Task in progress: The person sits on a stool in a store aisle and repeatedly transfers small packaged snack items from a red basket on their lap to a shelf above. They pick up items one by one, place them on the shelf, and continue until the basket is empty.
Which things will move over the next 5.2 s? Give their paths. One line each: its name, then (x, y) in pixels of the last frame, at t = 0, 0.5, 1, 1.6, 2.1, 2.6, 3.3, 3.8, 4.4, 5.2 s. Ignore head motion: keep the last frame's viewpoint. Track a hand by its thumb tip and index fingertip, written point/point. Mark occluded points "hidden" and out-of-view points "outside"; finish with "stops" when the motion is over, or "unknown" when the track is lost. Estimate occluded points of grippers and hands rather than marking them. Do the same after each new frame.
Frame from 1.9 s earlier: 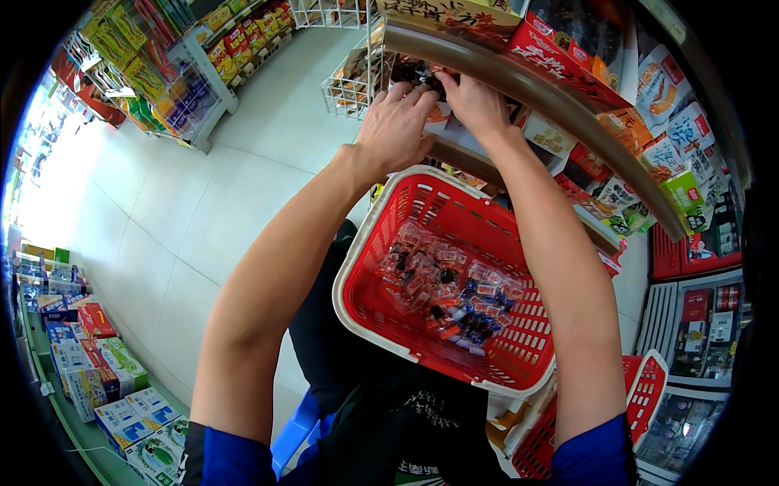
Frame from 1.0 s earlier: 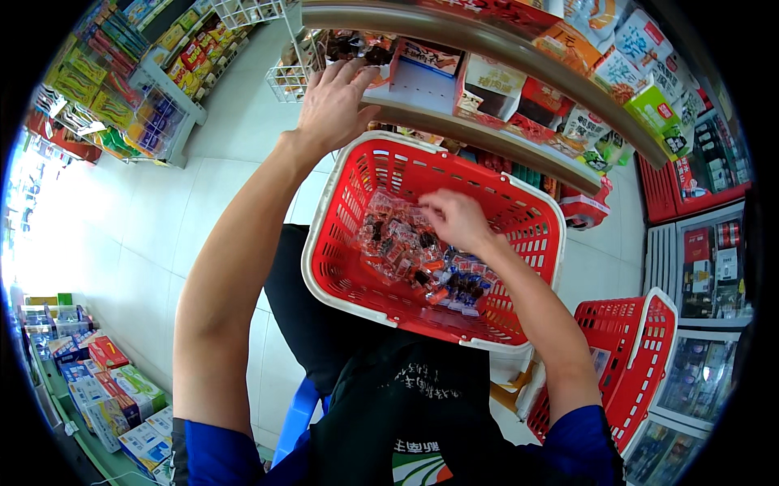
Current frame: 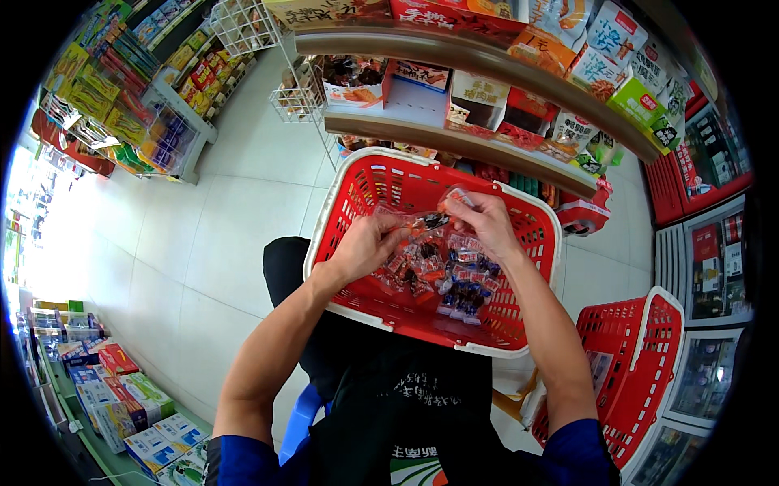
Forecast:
clear and orange snack packet: (431, 220) (421, 191) (362, 78) (343, 73) (351, 68) hidden hidden hidden hidden hidden
clear and orange snack packet: hidden hidden hidden hidden hidden hidden (410, 240) (459, 232) (417, 102) (364, 76)
left hand: (403, 234)/(403, 234) (388, 191)/(389, 205) (380, 122)/(369, 82) (377, 123)/(366, 92) (372, 125)/(360, 81) (393, 199)/(391, 184) (400, 247)/(397, 229) (427, 240)/(429, 233) (373, 132)/(360, 115) (358, 104)/(342, 67)
right hand: (451, 203)/(444, 205) (449, 183)/(439, 179) (382, 77)/(378, 68) (344, 62)/(341, 50) (357, 68)/(346, 46) (418, 239)/(415, 230) (419, 253)/(425, 244) (490, 206)/(481, 207) (416, 110)/(413, 102) (371, 77)/(379, 59)

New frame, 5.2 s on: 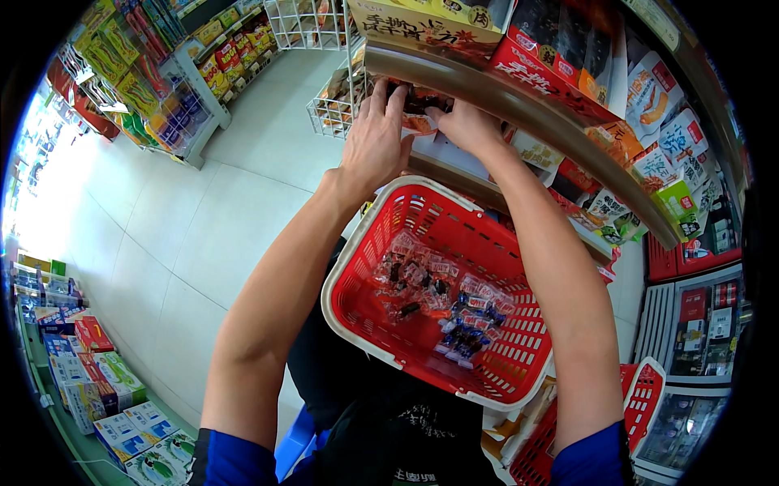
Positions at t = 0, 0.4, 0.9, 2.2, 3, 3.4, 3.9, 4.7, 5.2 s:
clear and orange snack packet: hidden hidden hidden (439, 294) (449, 295) (474, 282) (467, 258) (431, 105) (426, 100)
left hand: (408, 134)/(401, 89) (413, 140)/(413, 94) (415, 143)/(417, 97) (405, 156)/(398, 107) (432, 289)/(426, 254) (433, 289)/(436, 283) (431, 286)/(435, 269) (411, 158)/(413, 114) (411, 140)/(419, 99)
right hand: (425, 106)/(436, 87) (438, 93)/(459, 80) (438, 112)/(449, 104) (444, 301)/(442, 282) (462, 286)/(455, 284) (527, 263)/(504, 268) (481, 263)/(473, 260) (462, 113)/(460, 98) (437, 102)/(452, 91)

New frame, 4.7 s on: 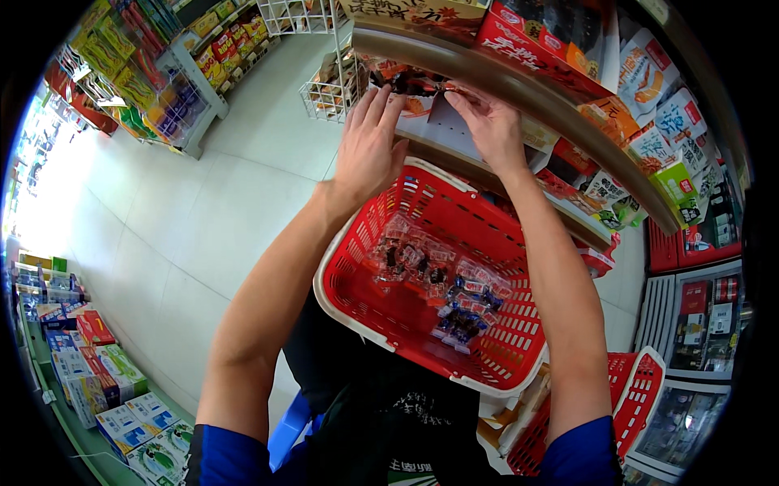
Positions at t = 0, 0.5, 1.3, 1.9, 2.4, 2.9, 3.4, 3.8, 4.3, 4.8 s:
clear and orange snack packet: hidden hidden hidden (440, 279) (432, 274) (455, 244) (462, 191) (416, 93) (394, 77) (397, 79)
left hand: (402, 139)/(402, 95) (402, 122)/(409, 81) (408, 130)/(416, 86) (414, 190)/(425, 170) (410, 291)/(418, 267) (427, 268)/(426, 260) (411, 196)/(409, 196) (422, 157)/(419, 108) (406, 140)/(408, 95) (409, 134)/(404, 76)
right hand: (451, 92)/(449, 78) (428, 83)/(443, 73) (433, 74)/(453, 61) (455, 244)/(454, 236) (437, 285)/(438, 245) (449, 254)/(450, 235) (483, 188)/(473, 184) (446, 93)/(441, 84) (399, 72)/(403, 58) (445, 113)/(457, 77)

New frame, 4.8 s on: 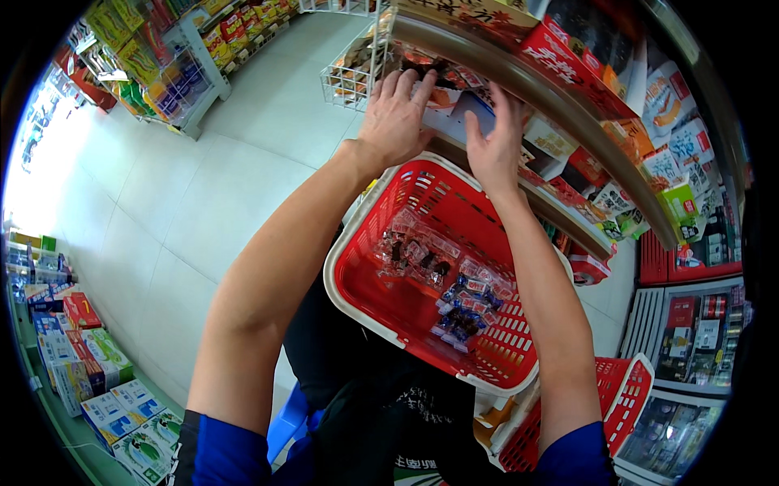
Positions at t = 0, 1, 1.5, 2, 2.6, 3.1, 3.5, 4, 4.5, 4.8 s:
clear and orange snack packet: hidden hidden (406, 250) (474, 231) (480, 219) (467, 85) (450, 81) (441, 77) (438, 70) (438, 70)
left hand: (429, 130)/(432, 71) (420, 226)/(421, 210) (399, 248)/(391, 216) (456, 257)/(457, 244) (445, 229)/(444, 227) (454, 126)/(454, 95) (442, 132)/(452, 100) (442, 132)/(451, 93) (446, 146)/(452, 106) (415, 254)/(417, 240)
right hand: (470, 113)/(486, 78) (446, 242)/(443, 234) (401, 252)/(398, 253) (479, 232)/(476, 232) (494, 215)/(486, 210) (489, 104)/(489, 88) (458, 87)/(464, 73) (460, 80)/(473, 73) (456, 212)/(457, 201) (440, 277)/(431, 255)

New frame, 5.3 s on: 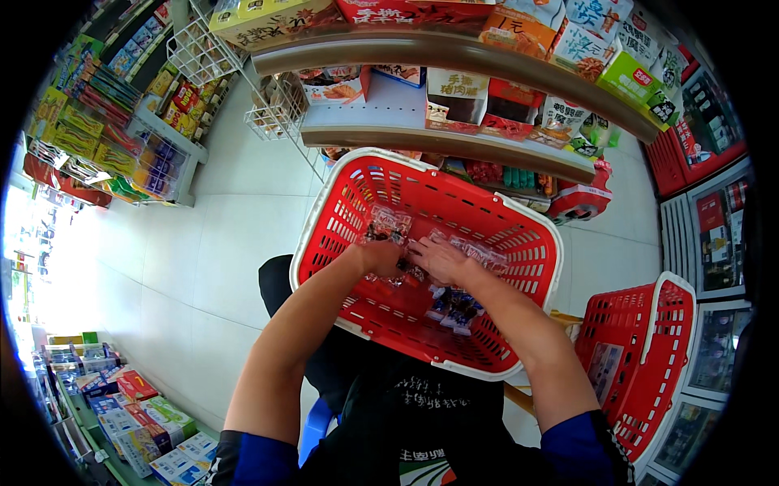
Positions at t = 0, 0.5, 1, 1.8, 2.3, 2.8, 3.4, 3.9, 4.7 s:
clear and orange snack packet: (405, 262) (404, 264) (440, 242) (348, 79) (336, 80) (337, 73) (336, 99) (338, 102) (329, 96)
left hand: (401, 277)/(405, 262) (396, 275)/(398, 261) (423, 260)/(420, 248) (351, 119)/(329, 91) (352, 118)/(333, 85) (358, 112)/(340, 79) (344, 134)/(337, 110) (341, 141)/(330, 105) (347, 153)/(338, 113)
right hand: (431, 271)/(413, 253) (419, 278)/(414, 255) (453, 254)/(448, 224) (369, 78)/(369, 69) (356, 77)/(353, 65) (357, 65)/(359, 51) (356, 95)/(360, 88) (353, 100)/(358, 97) (399, 191)/(396, 186)

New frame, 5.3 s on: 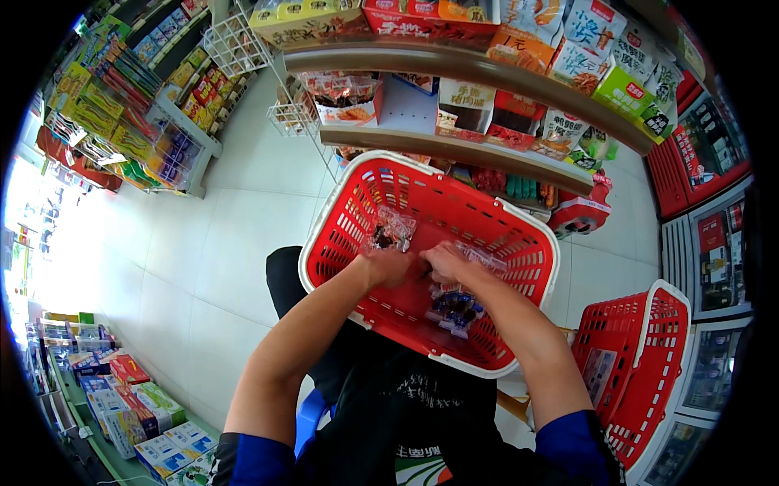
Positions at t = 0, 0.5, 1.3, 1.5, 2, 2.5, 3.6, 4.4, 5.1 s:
clear and orange snack packet: (421, 264) (429, 228) (387, 144) (348, 97) (333, 101) (329, 104) hidden hidden hidden
clear and orange snack packet: hidden hidden hidden hidden (363, 237) (363, 237) (391, 234) (415, 192) (346, 111)
left hand: (409, 279)/(403, 265) (416, 242)/(416, 242) (364, 164)/(366, 160) (332, 114)/(330, 111) (354, 144)/(336, 108) (353, 146)/(339, 109) (379, 265)/(380, 258) (409, 215)/(409, 209) (354, 150)/(344, 121)
right hand: (431, 272)/(426, 262) (468, 208)/(457, 202) (400, 146)/(398, 146) (367, 98)/(362, 90) (349, 101)/(347, 93) (341, 98)/(347, 92) (395, 238)/(406, 226) (432, 196)/(427, 196) (376, 112)/(374, 101)

